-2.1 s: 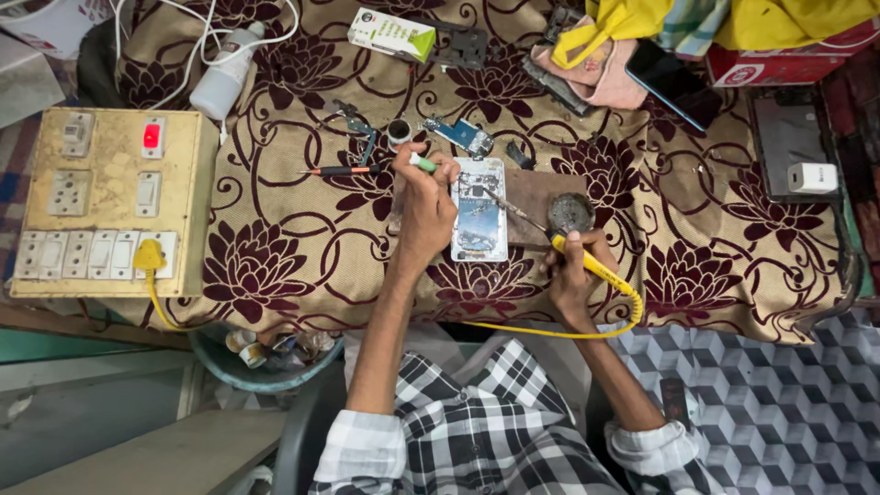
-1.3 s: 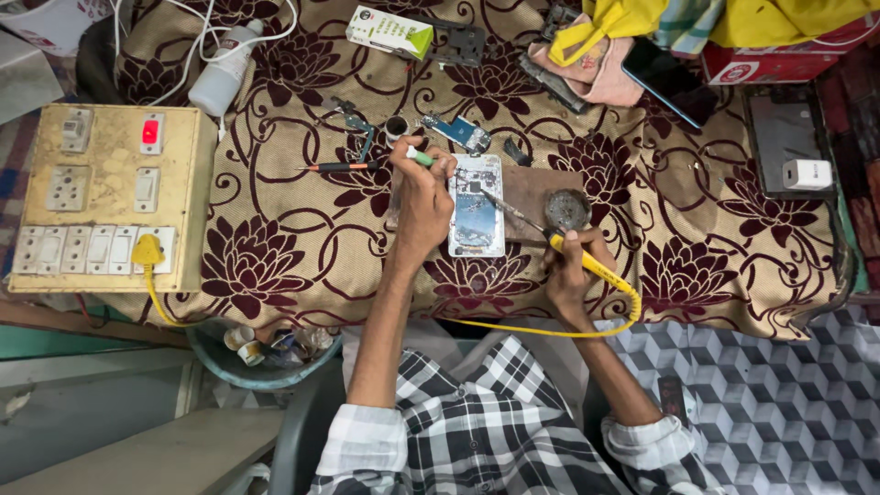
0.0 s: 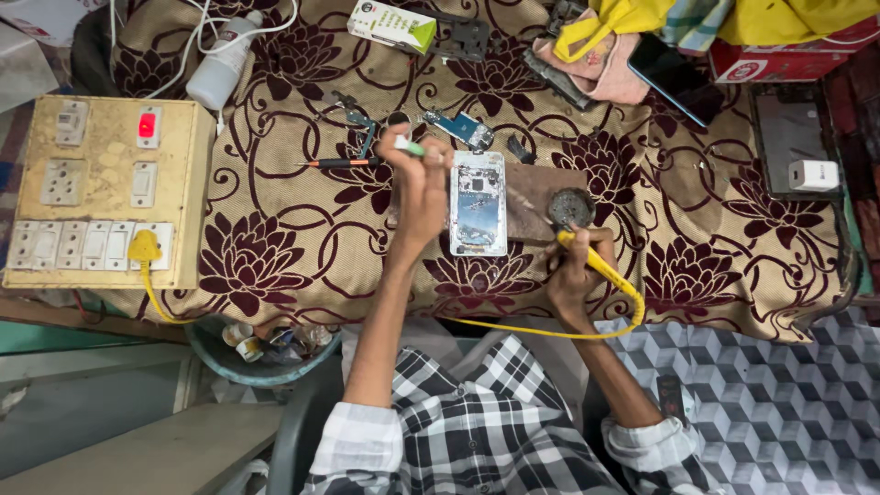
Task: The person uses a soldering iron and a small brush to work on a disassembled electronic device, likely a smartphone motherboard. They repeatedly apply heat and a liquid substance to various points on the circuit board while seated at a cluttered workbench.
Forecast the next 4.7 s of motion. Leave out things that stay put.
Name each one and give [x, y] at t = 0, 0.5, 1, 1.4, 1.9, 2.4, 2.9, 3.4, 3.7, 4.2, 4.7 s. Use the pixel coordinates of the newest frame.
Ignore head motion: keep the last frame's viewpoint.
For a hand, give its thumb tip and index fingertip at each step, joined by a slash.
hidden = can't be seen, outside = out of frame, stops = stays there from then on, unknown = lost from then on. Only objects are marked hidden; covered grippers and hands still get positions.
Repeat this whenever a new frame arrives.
green and white hand tool: [414, 148] [438, 165] [458, 179] [420, 133] [421, 157] [429, 153] [427, 164] [428, 158] [433, 155] [431, 164] [435, 164]
white disassembled smartphone: [478, 203] [479, 196] [466, 185] stops
left hand: [430, 142]/[421, 130] [506, 216]/[466, 205] [447, 222]/[448, 190] [428, 146]/[435, 147] [427, 156]/[426, 131] [440, 151]/[434, 124] [434, 160]/[433, 137] [437, 157]/[432, 136] [442, 154]/[437, 133] [441, 160]/[436, 135] [442, 163]/[435, 129]

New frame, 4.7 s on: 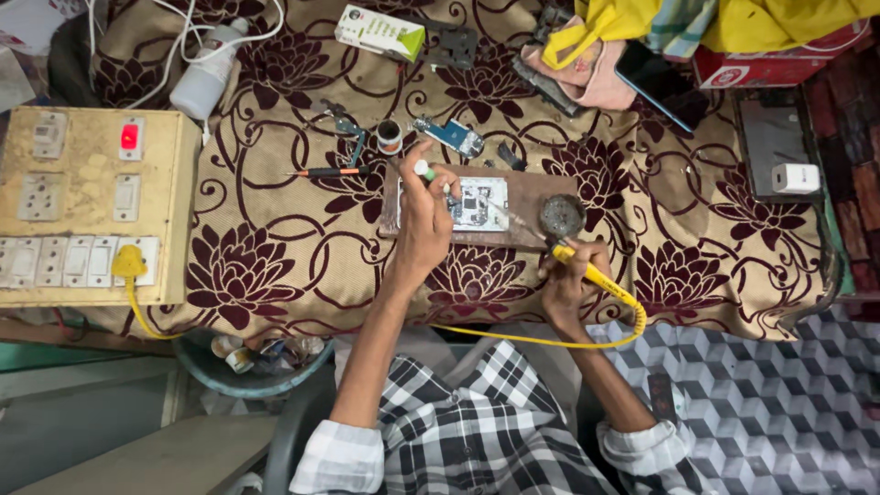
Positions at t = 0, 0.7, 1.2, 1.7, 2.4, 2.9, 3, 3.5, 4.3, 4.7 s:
left hand: [438, 176]/[430, 142] [432, 177]/[429, 155] [434, 174]/[434, 154] [440, 172]/[436, 155] [433, 174]/[435, 156] [439, 178]/[437, 178] [436, 184]/[437, 178] [437, 178]/[435, 174] [434, 182]/[434, 183] [431, 181]/[432, 183]
right hand: [585, 253]/[571, 249] [578, 241]/[572, 249] [573, 248]/[564, 255] [583, 245]/[577, 254] [577, 240]/[571, 253] [581, 241]/[574, 255] [584, 243]/[578, 255] [573, 241]/[566, 255] stops

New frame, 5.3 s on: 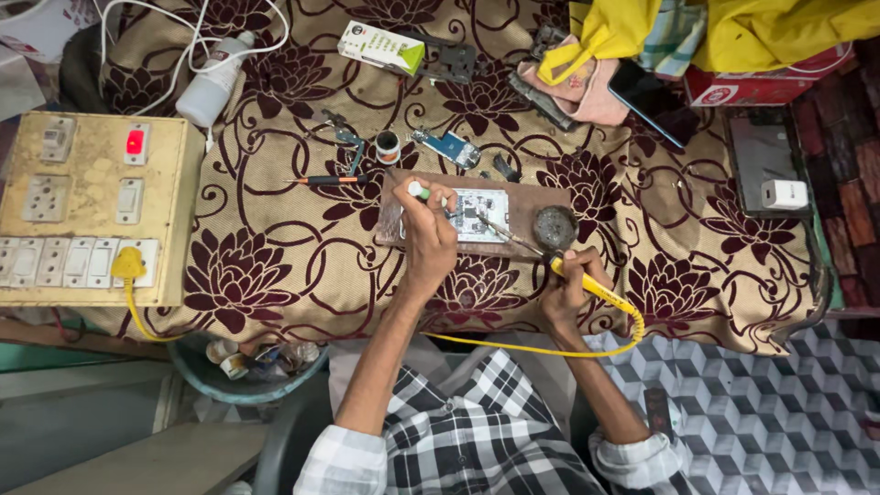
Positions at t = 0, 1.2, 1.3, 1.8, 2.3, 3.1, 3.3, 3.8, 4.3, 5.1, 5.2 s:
green and white hand tool: [426, 195] [422, 192] [422, 191] [422, 193] [420, 190] [420, 196] [419, 197] [425, 194] [431, 177] stops
left hand: [435, 191]/[435, 192] [431, 190]/[431, 193] [431, 189]/[431, 193] [431, 189]/[429, 191] [432, 187]/[429, 189] [430, 192]/[430, 192] [430, 194]/[429, 192] [433, 193]/[432, 191] [438, 177]/[439, 170] [434, 171]/[434, 165] [431, 168]/[432, 165]
right hand: [568, 252]/[563, 270] [564, 256]/[562, 257] [567, 256]/[567, 253] [572, 254]/[562, 269] [562, 254]/[563, 250] [566, 261]/[571, 256] [579, 264]/[568, 253] [588, 253]/[580, 255] [578, 244]/[572, 254] [576, 247]/[568, 260] [576, 246]/[569, 261]

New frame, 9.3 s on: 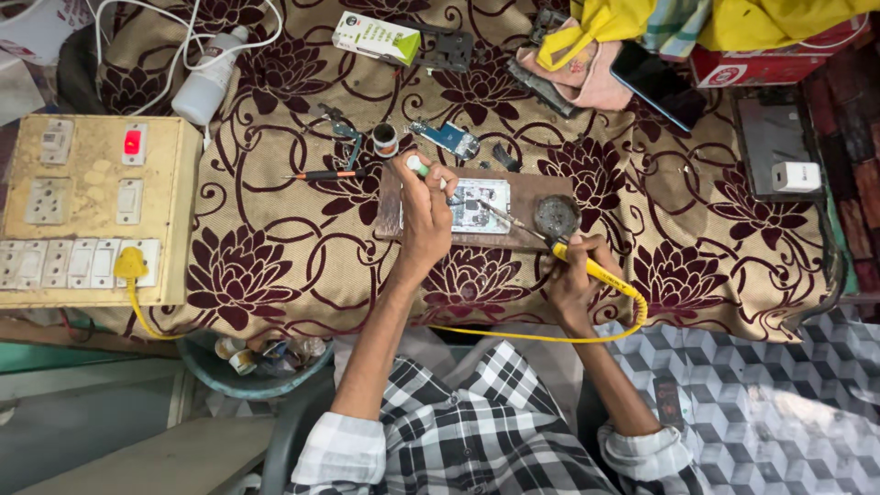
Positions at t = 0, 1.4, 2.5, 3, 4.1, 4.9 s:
green and white hand tool: [425, 170] [422, 171] [423, 145] [469, 129] [410, 185] [403, 180]
left hand: [433, 168]/[432, 166] [431, 169]/[430, 164] [428, 143]/[430, 143] [478, 125]/[480, 134] [416, 178]/[417, 173] [408, 174]/[414, 165]
right hand: [580, 238]/[569, 253] [575, 238]/[567, 254] [601, 241]/[587, 254] [605, 238]/[587, 247] [577, 238]/[567, 253] [569, 241]/[563, 256]

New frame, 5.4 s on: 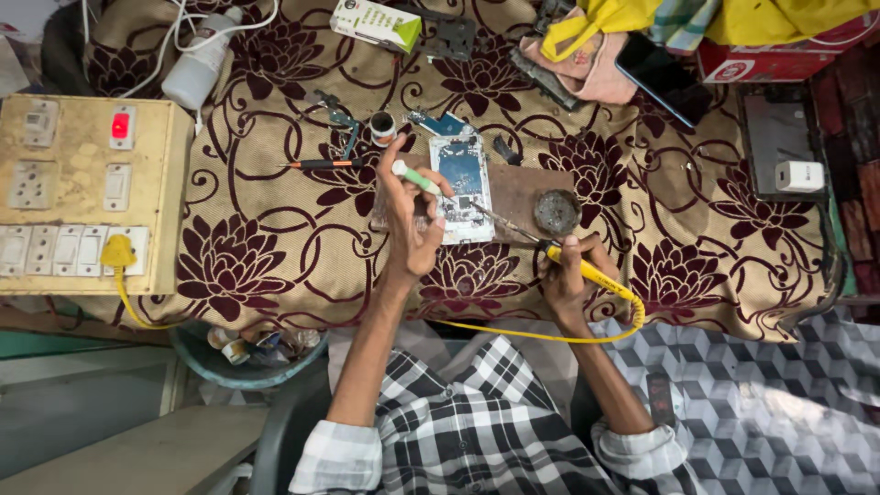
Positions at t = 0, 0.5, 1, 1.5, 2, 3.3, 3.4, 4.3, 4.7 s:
left hand: [442, 212]/[400, 141] [411, 171]/[417, 167] [415, 167]/[416, 162] [402, 171]/[406, 157] [409, 165]/[410, 151] [402, 164]/[409, 155] [405, 165]/[410, 155] [408, 170]/[413, 162] [405, 168]/[407, 162]

